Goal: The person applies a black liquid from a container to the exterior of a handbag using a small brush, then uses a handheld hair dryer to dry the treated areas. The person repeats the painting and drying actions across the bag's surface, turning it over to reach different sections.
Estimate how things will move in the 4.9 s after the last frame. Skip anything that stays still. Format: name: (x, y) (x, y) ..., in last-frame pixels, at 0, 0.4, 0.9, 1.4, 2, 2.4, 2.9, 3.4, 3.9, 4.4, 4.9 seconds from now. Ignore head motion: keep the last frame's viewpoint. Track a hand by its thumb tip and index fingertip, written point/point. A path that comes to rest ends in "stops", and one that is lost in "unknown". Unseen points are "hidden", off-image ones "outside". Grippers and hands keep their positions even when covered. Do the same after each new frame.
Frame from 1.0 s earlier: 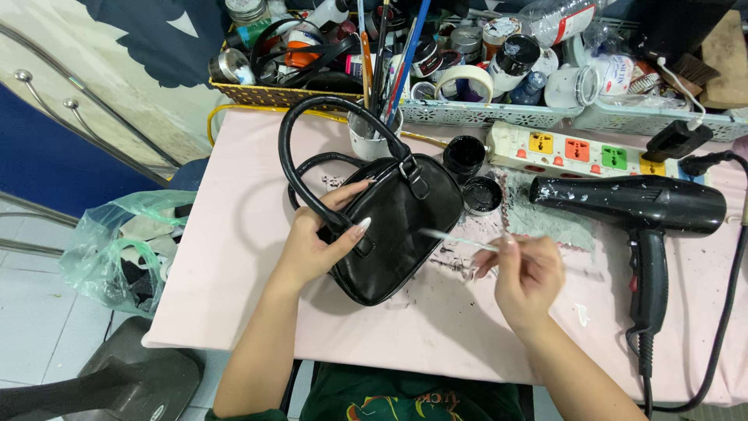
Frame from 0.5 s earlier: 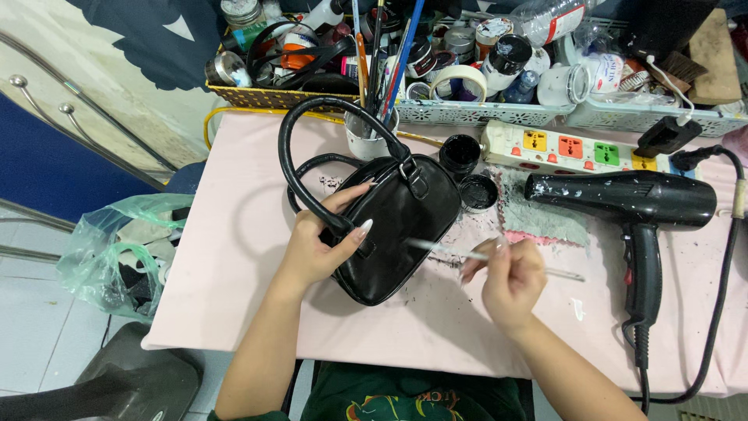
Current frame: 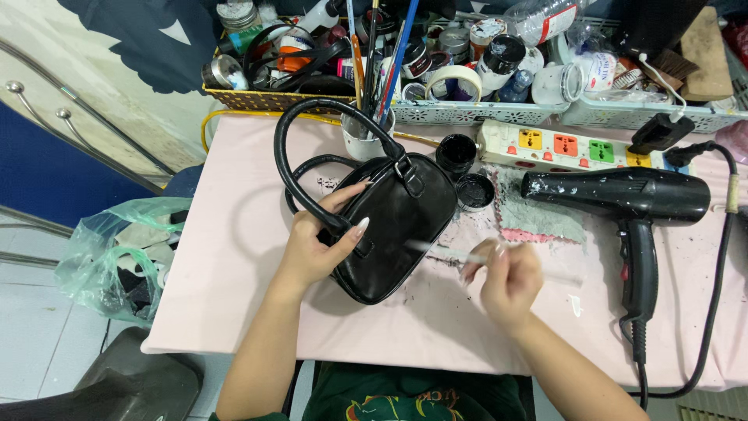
black leather handbag: (389, 227) (387, 225) (386, 224) (386, 224) (389, 225) (388, 223) (386, 222) (380, 214) (374, 205) (381, 207) (386, 209)
small clear-handled paintbrush: (493, 262) (460, 310) (464, 321) (471, 297) (456, 309) (480, 286) (471, 287) (502, 240) (502, 252) stops
black hair dryer: (628, 199) (628, 199) (628, 199) (628, 199) (628, 199) (628, 199) (628, 199) (628, 199) (618, 187) (626, 175) (570, 178)
left hand: (361, 229)/(360, 185) (358, 226)/(360, 185) (358, 225)/(359, 185) (361, 225)/(359, 185) (358, 224)/(360, 183) (361, 222)/(360, 184) (358, 221)/(359, 183) (347, 203)/(348, 172) (339, 189)/(337, 162) (345, 191)/(345, 164) (355, 196)/(354, 168)
right hand: (497, 252)/(497, 262) (455, 291)/(460, 305) (461, 301)/(476, 318) (469, 273)/(475, 297) (453, 288)/(459, 296) (471, 260)/(480, 272) (456, 265)/(449, 272) (511, 242)/(499, 225) (592, 228)/(642, 210) (601, 233)/(618, 219) (563, 236)/(584, 206)

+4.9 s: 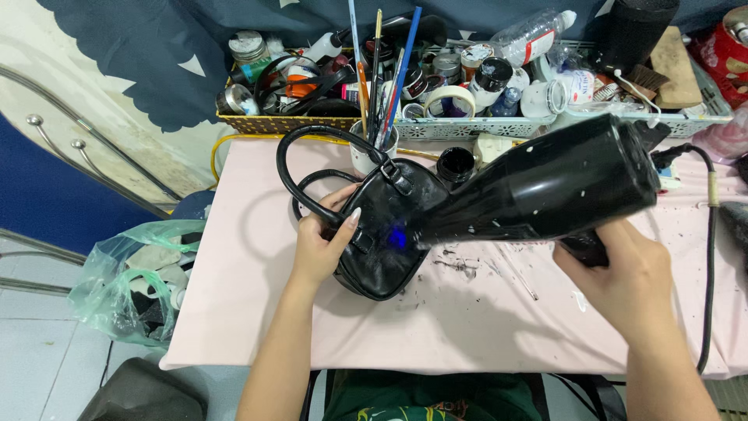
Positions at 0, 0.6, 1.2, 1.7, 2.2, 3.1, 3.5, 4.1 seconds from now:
black hair dryer: (563, 185) (580, 194) (579, 208) (606, 195) (594, 189) (601, 191) (570, 203) (630, 160)
right hand: (562, 245)/(579, 214) (582, 249)/(600, 233) (562, 251)/(581, 232) (584, 238)/(613, 224) (585, 237)/(609, 226) (586, 233)/(608, 226) (553, 242)/(574, 221) (608, 218)/(637, 208)

